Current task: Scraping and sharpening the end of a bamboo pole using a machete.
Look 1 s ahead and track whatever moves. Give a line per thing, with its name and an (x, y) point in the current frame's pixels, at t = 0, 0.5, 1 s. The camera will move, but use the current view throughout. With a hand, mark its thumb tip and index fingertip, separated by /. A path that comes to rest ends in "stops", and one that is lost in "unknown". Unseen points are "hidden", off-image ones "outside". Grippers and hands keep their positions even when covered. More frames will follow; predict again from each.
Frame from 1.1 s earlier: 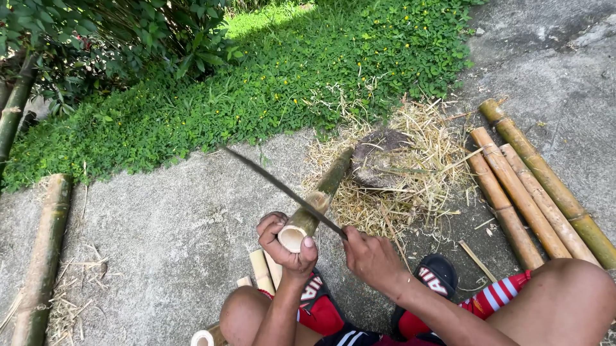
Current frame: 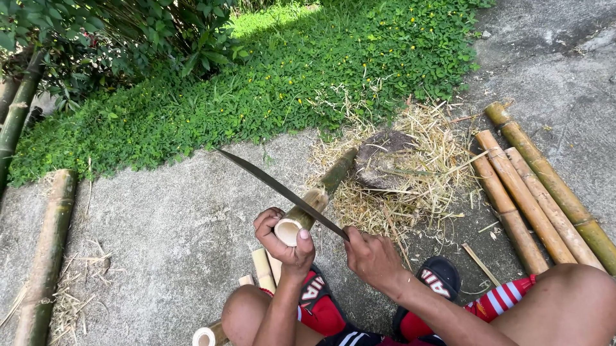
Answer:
machete: (296, 200) (402, 241) (407, 251)
left hand: (301, 228)/(275, 217) (284, 228)/(263, 210) (286, 227)/(276, 216)
right hand: (352, 234)/(351, 230) (402, 260)/(400, 259) (408, 256)/(402, 258)

